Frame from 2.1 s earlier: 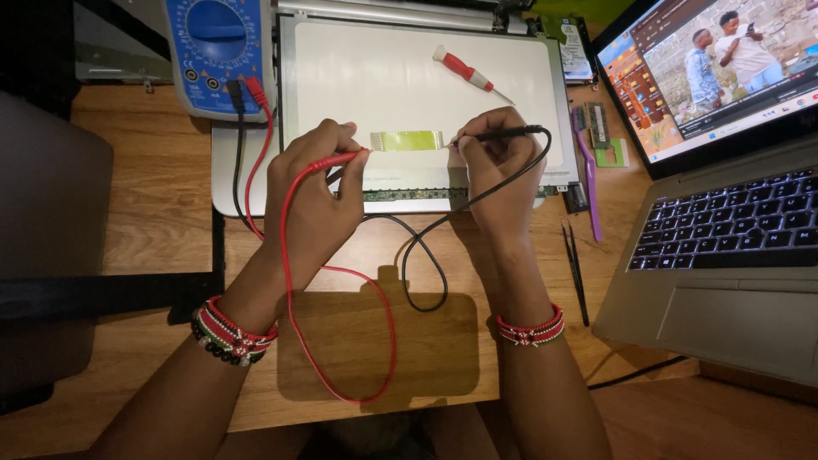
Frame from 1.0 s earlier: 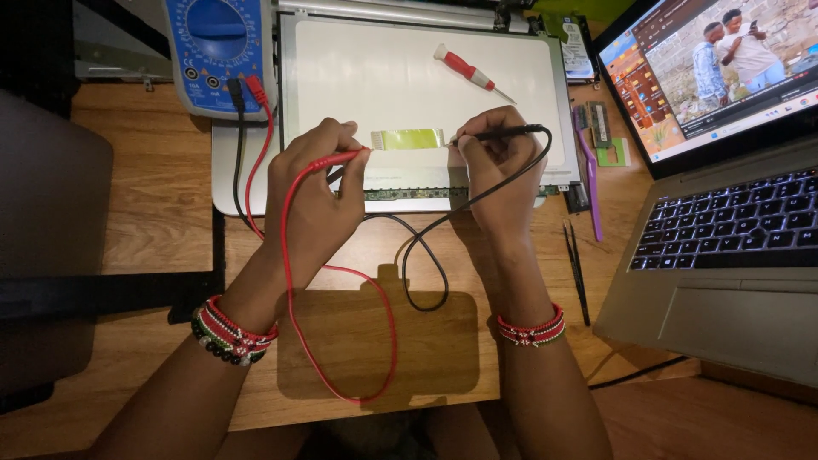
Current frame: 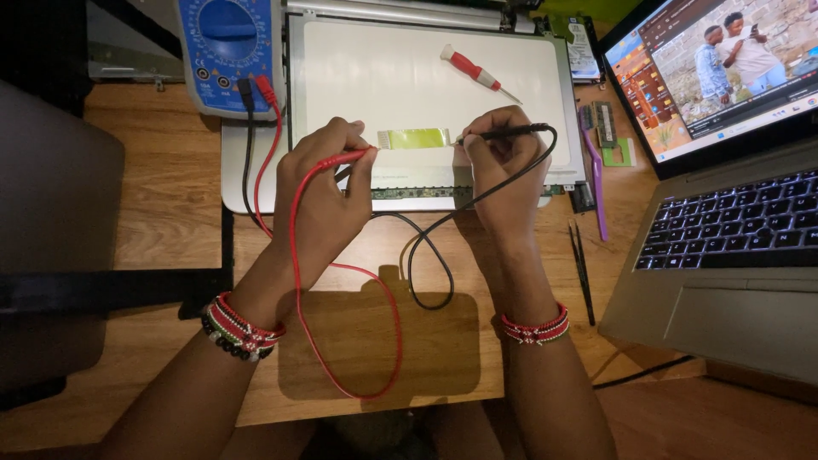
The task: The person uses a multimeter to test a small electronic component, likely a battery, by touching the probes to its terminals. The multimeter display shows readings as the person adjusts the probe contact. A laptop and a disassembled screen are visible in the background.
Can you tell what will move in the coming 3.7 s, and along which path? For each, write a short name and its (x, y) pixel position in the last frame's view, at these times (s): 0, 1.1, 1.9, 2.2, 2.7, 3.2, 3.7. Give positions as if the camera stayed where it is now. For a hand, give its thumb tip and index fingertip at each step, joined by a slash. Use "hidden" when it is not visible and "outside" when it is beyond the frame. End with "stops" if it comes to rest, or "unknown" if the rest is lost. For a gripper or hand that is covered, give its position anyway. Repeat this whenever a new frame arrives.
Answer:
black multimeter probe with lead: (507, 132) (491, 124) (489, 123) (491, 120) (494, 119) (486, 120) (489, 126)
left hand: (373, 150)/(366, 157) (366, 141)/(377, 102) (364, 140)/(377, 108) (363, 138)/(376, 107) (366, 139)/(378, 109) (368, 138)/(380, 114) (371, 140)/(382, 120)
right hand: (470, 142)/(469, 137) (468, 117)/(462, 88) (476, 115)/(467, 85) (480, 114)/(472, 84) (481, 113)/(472, 85) (472, 115)/(468, 86) (472, 115)/(464, 93)

